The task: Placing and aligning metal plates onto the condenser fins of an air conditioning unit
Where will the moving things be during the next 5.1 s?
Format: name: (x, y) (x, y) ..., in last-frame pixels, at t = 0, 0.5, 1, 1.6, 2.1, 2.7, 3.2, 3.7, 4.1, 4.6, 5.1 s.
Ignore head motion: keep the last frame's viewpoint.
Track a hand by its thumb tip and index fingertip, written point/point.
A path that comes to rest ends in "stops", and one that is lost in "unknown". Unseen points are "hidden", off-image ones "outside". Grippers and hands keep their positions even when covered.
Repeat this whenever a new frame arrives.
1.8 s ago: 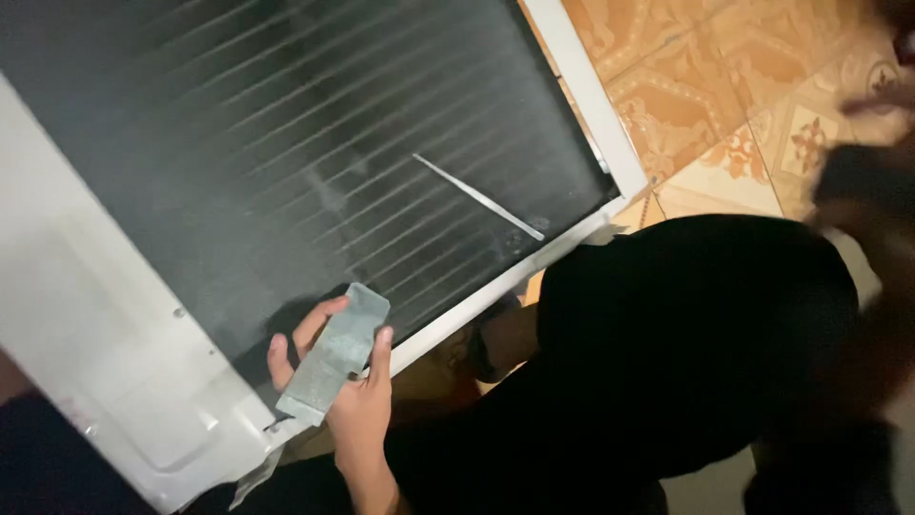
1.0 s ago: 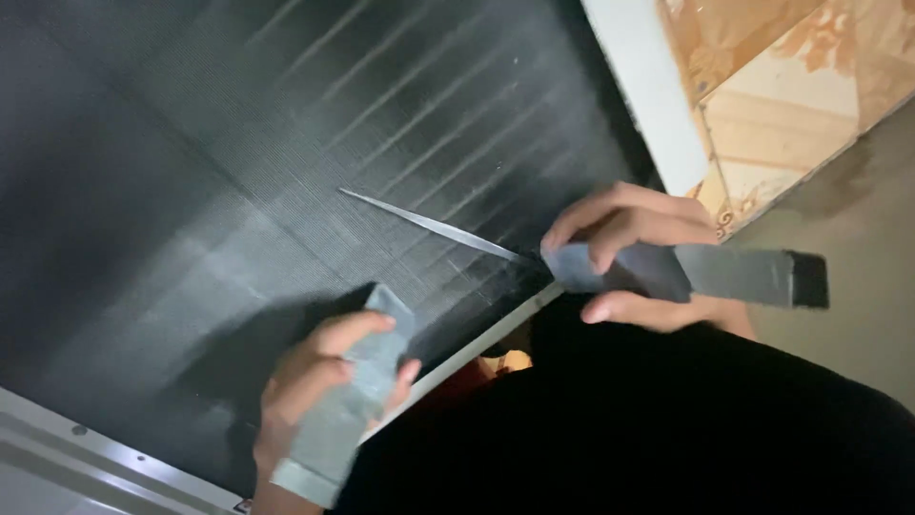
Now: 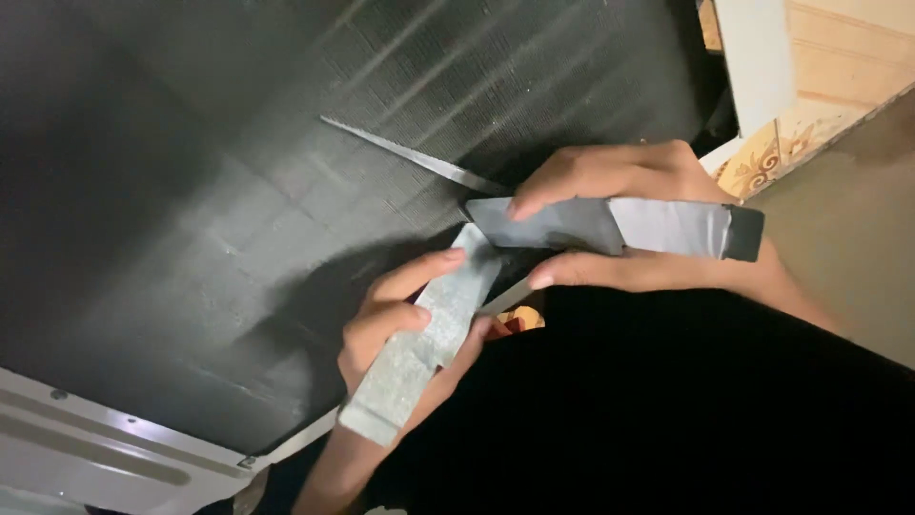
bare galvanized metal plate: (423, 335) (405, 334) (405, 334) (401, 329) (413, 323) (417, 324) (419, 324) (420, 323) (425, 324) stops
metal plate wrapped with white tape: (615, 226) (606, 230) (605, 233) (607, 219) (605, 202) (606, 210) (602, 217) (600, 217) (601, 215) (656, 176) (644, 177)
left hand: (491, 320)/(407, 306) (480, 316)/(388, 310) (477, 324)/(401, 286) (478, 319)/(409, 278) (453, 289)/(438, 254) (448, 291)/(441, 226) (448, 290)/(430, 224) (451, 288)/(441, 225) (457, 290)/(446, 227) (465, 293)/(458, 234) (461, 293)/(455, 236)
right hand: (536, 288)/(523, 222) (537, 260)/(522, 225) (535, 267)/(518, 224) (537, 252)/(511, 216) (534, 229)/(516, 199) (537, 236)/(515, 211) (538, 246)/(511, 218) (550, 247)/(510, 218) (547, 246)/(510, 217) (567, 203)/(551, 162) (566, 200)/(544, 164)

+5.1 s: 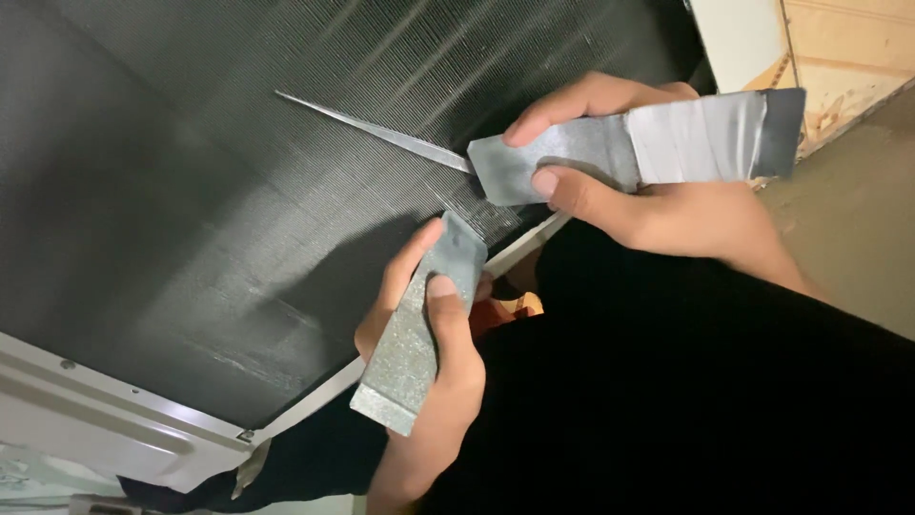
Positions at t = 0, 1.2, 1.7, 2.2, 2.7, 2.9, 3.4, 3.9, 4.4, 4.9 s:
bare galvanized metal plate: (417, 322) (468, 292) (365, 322) (247, 336) (248, 330) (253, 330) (252, 333) (234, 367) (232, 404) (170, 365)
metal plate wrapped with white tape: (633, 147) (647, 152) (684, 95) outside outside outside outside outside outside outside
left hand: (445, 287)/(440, 229) (496, 273)/(498, 228) (386, 304)/(366, 236) (242, 321)/(227, 269) (231, 321)/(232, 267) (234, 317)/(235, 266) (235, 312)/(266, 290) (204, 347)/(229, 332) (272, 343)/(196, 392) (225, 330)/(107, 329)
right hand: (551, 181)/(523, 145) (612, 190)/(579, 144) (641, 151)/(612, 97) (675, 48)/outside (670, 30)/outside (670, 28)/outside (666, 23)/outside (670, 20)/outside (673, 31)/outside (669, 52)/outside

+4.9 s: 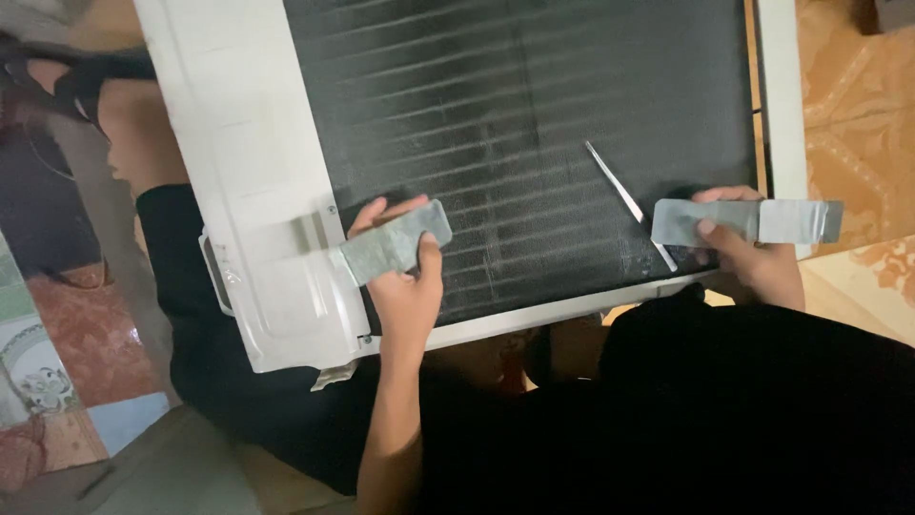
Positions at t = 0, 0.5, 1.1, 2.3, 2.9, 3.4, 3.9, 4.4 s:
bare galvanized metal plate: (393, 242) (426, 271) (422, 272) (428, 281) (437, 267) (446, 263) stops
metal plate wrapped with white tape: (746, 222) (744, 217) (741, 216) (740, 217) (744, 200) (739, 197) (741, 203) (745, 195)
left hand: (429, 242)/(394, 201) (461, 275)/(449, 244) (460, 275)/(441, 244) (467, 279)/(444, 250) (496, 256)/(474, 241) (485, 267)/(462, 244) (484, 267)/(465, 246) (488, 258)/(468, 243)
right hand: (701, 231)/(703, 203) (700, 229)/(700, 200) (698, 226)/(699, 198) (698, 227)/(700, 195) (702, 210)/(704, 178) (702, 207)/(697, 180) (703, 209)/(699, 183) (707, 204)/(703, 176)

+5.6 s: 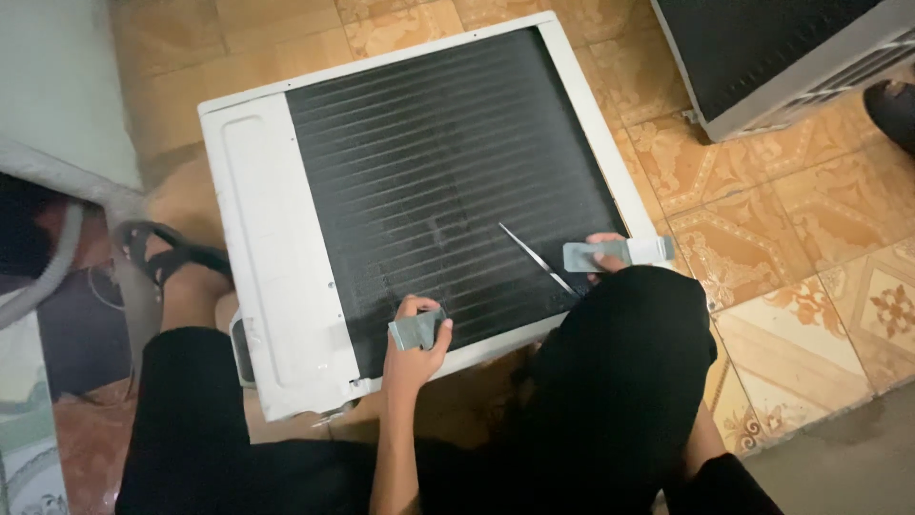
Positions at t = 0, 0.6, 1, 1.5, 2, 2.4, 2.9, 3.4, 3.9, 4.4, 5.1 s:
bare galvanized metal plate: (417, 330) (393, 298) (373, 296) (354, 333) (352, 331) (366, 313) (368, 308) (373, 306) (375, 308) (381, 303) (383, 303)
metal plate wrapped with white tape: (618, 253) (732, 205) (483, 319) (427, 299) (442, 299) (468, 277) stops
left hand: (451, 323)/(437, 313) (427, 295)/(420, 289) (414, 302)/(412, 305) (384, 322)/(383, 320) (371, 317)/(370, 311) (396, 300)/(392, 301) (405, 293)/(388, 293) (403, 291)/(389, 284) (404, 294)/(393, 286) (406, 294)/(400, 287) (411, 298)/(396, 281)
right hand: (593, 249)/(589, 232) (680, 195)/(704, 193) (470, 324)/(462, 295) (421, 310)/(414, 286) (427, 309)/(422, 289) (454, 292)/(452, 259) (449, 290)/(441, 278) (445, 290)/(436, 278) (446, 289)/(437, 276) (438, 288)/(436, 269) (450, 288)/(441, 275)

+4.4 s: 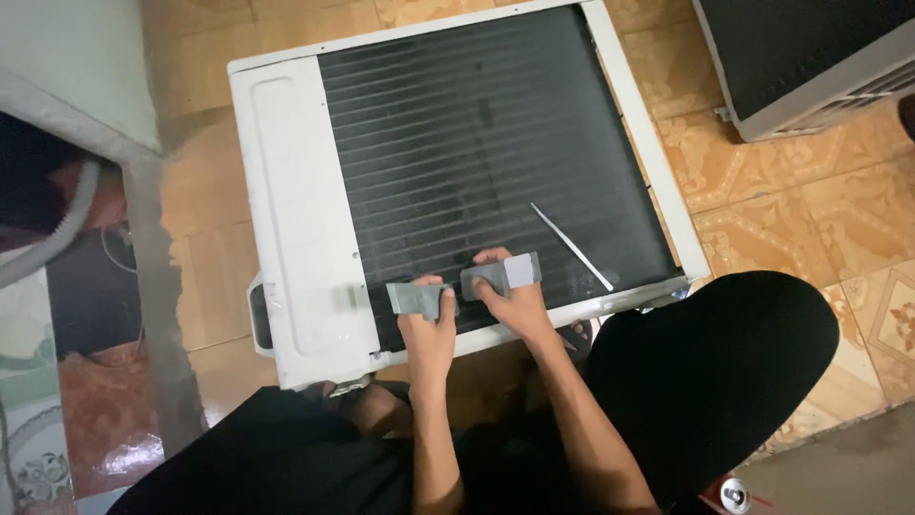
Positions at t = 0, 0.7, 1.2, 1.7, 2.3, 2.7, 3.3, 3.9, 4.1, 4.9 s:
metal plate wrapped with white tape: (500, 276) (506, 276) (505, 277) (511, 273) (509, 274) (511, 272) (523, 269) (524, 268) stops
right hand: (477, 287)/(476, 266) (488, 287)/(480, 273) (487, 289)/(477, 274) (492, 282)/(483, 273) (488, 284)/(481, 275) (493, 280)/(486, 270) (500, 277)/(493, 267) (502, 277)/(495, 267) (507, 276)/(501, 265) (510, 275)/(504, 264)

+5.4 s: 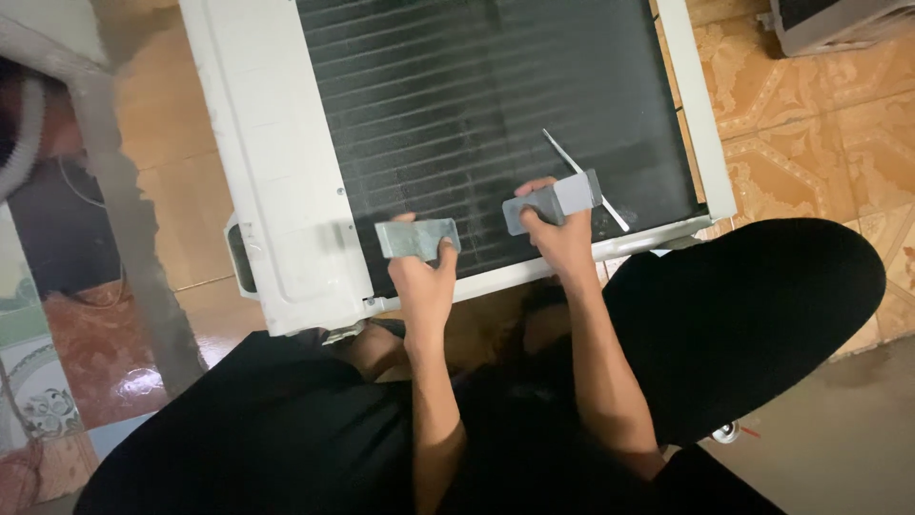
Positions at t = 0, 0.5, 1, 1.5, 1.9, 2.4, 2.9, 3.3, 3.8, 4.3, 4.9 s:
bare galvanized metal plate: (417, 239) (402, 233) (405, 230) (402, 231) (401, 229) (402, 231) (397, 225) (414, 216) stops
metal plate wrapped with white tape: (552, 203) (566, 194) (561, 195) (566, 194) (574, 190) (569, 193) (579, 195) (521, 189) (518, 191) stops
left hand: (443, 242)/(423, 217) (445, 233)/(415, 211) (436, 228)/(413, 208) (433, 227)/(411, 208) (432, 226)/(409, 206) (433, 228)/(411, 209) (423, 222)/(383, 200) (449, 225)/(406, 191) (461, 224)/(404, 191) (455, 222)/(409, 189) (451, 222)/(415, 193)
right hand: (529, 214)/(522, 199) (540, 204)/(531, 185) (536, 205)/(527, 188) (543, 204)/(535, 182) (550, 202)/(542, 179) (546, 206)/(538, 186) (548, 204)/(541, 180) (490, 197)/(496, 178) (486, 198)/(491, 178) (484, 201)/(488, 179) (481, 204)/(486, 181)

